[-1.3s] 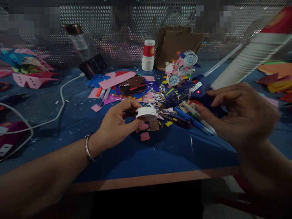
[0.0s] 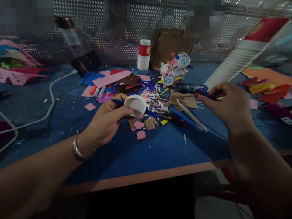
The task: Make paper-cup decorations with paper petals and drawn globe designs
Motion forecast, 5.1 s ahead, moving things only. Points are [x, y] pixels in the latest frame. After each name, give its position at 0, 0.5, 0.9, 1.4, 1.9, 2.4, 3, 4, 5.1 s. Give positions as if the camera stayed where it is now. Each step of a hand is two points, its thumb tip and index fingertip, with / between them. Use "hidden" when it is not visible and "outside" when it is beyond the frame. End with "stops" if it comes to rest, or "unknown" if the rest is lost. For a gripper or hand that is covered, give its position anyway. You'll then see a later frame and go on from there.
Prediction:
white paper cup base with blue strip: [136, 106] [131, 104] [121, 98] [121, 97] [129, 107] [133, 114] [134, 116] [136, 126] [136, 137]
dark blue hot glue gun: [200, 93] [193, 100] stops
small pink paper petal: hidden hidden hidden [141, 122] [148, 111] [150, 112] [146, 114] [149, 114] [146, 133]
left hand: [138, 110]/[133, 105] [130, 107]/[127, 105] [119, 99]/[116, 97] [119, 100]/[116, 98] [122, 108]/[117, 106] [129, 114]/[127, 112] [133, 116]/[133, 111] [132, 125]/[139, 121] [134, 133]/[130, 134]
right hand: [200, 99]/[211, 96] [186, 103]/[193, 104] [140, 126]/[140, 124] [140, 122]/[142, 125] [144, 112]/[146, 111] [144, 113]/[149, 110] [142, 122]/[146, 116] [146, 120]/[145, 114] [145, 142]/[147, 129]

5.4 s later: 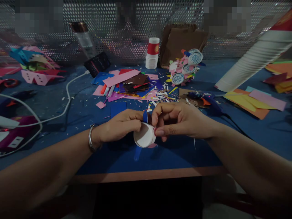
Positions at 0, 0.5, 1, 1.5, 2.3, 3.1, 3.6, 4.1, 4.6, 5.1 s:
white paper cup base with blue strip: [144, 135] [145, 135] [145, 136] [145, 136] [145, 138] [146, 139] [146, 139] [145, 129] [147, 120] [148, 121]
small pink paper petal: [155, 130] [155, 130] [155, 131] [156, 132] [155, 134] [155, 133] [154, 131] [155, 119] [154, 109] [154, 110]
left hand: [141, 131]/[145, 135] [141, 132]/[151, 133] [142, 132]/[150, 137] [141, 134]/[153, 135] [146, 134]/[154, 137] [146, 136]/[150, 139] [147, 136]/[150, 141] [145, 128]/[148, 125] [145, 120]/[146, 114] [151, 121]/[148, 115]
right hand: [154, 140]/[155, 127] [154, 140]/[155, 127] [154, 138]/[156, 127] [156, 141]/[158, 131] [156, 142]/[161, 134] [154, 140]/[158, 131] [154, 140]/[157, 129] [153, 124]/[154, 118] [155, 116]/[156, 107] [154, 121]/[155, 107]

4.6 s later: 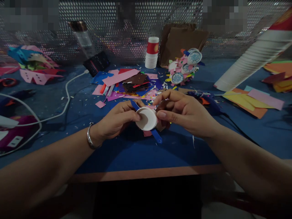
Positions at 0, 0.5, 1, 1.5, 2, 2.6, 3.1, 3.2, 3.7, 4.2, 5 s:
white paper cup base with blue strip: [146, 119] [147, 120] [148, 120] [149, 119] [149, 122] [144, 105] [145, 104] [147, 105] [146, 107] [147, 108] [150, 115]
small pink paper petal: [153, 108] [153, 109] [153, 108] [153, 106] [154, 108] [151, 97] [152, 96] [154, 97] [153, 97] [152, 99] hidden
left hand: [144, 119]/[146, 113] [150, 120]/[147, 114] [152, 120]/[153, 119] [153, 118]/[150, 116] [154, 124]/[148, 117] [147, 110]/[139, 105] [147, 109]/[139, 106] [147, 110]/[140, 107] [151, 110]/[143, 110] [149, 113]/[144, 111] [151, 120]/[148, 118]
right hand: [154, 115]/[155, 106] [153, 120]/[154, 106] [158, 115]/[156, 104] [160, 111]/[157, 104] [161, 107]/[156, 105] [161, 94]/[163, 100] [155, 103]/[158, 101] [153, 109]/[156, 103] [155, 108]/[156, 100] [156, 108]/[153, 101] [153, 114]/[147, 107]

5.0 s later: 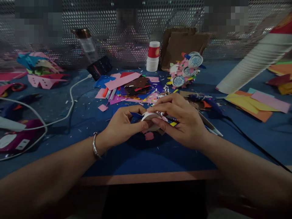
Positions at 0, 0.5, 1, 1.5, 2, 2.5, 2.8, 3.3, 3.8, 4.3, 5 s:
white paper cup base with blue strip: [151, 119] [149, 115] [140, 111] [145, 115] [146, 116] [144, 110] [144, 108] [145, 108] [150, 118] [170, 134] [177, 146]
left hand: [153, 125]/[150, 122] [154, 120]/[147, 116] [146, 109]/[144, 111] [152, 116]/[150, 112] [153, 117]/[149, 111] [148, 108]/[141, 105] [148, 107]/[139, 104] [151, 108]/[143, 106] [151, 104]/[149, 113] [166, 132]/[168, 122] [168, 152]/[172, 139]
right hand: [155, 119]/[148, 112] [154, 115]/[151, 100] [162, 101]/[161, 103] [151, 114]/[151, 109] [153, 111]/[152, 108] [153, 111]/[153, 104] [151, 117]/[152, 104] [148, 118]/[152, 110] [154, 121]/[155, 117] [171, 131]/[170, 130] [176, 144]/[179, 143]

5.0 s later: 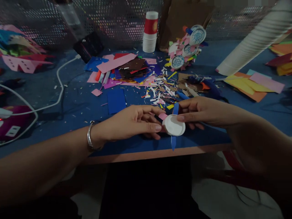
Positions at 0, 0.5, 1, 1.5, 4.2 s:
white paper cup base with blue strip: [174, 125] [172, 126] [171, 123] [171, 121] [170, 120]
left hand: [165, 130]/[169, 119] [161, 126]/[169, 124] [162, 141]/[173, 137] [163, 126]/[158, 130] [161, 151]/[177, 127]
right hand: [173, 123]/[176, 123] [166, 122]/[171, 122] [179, 119]/[179, 115] [218, 116]/[218, 119] unknown

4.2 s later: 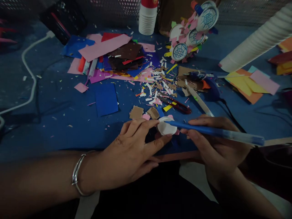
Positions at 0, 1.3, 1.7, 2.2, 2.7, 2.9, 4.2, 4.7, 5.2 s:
blue pen: hidden [207, 134] [211, 136] [205, 116] [186, 110] [185, 107] [210, 109] hidden hidden
left hand: [155, 157]/[173, 135] [156, 160]/[173, 135] [156, 162]/[173, 136] stops

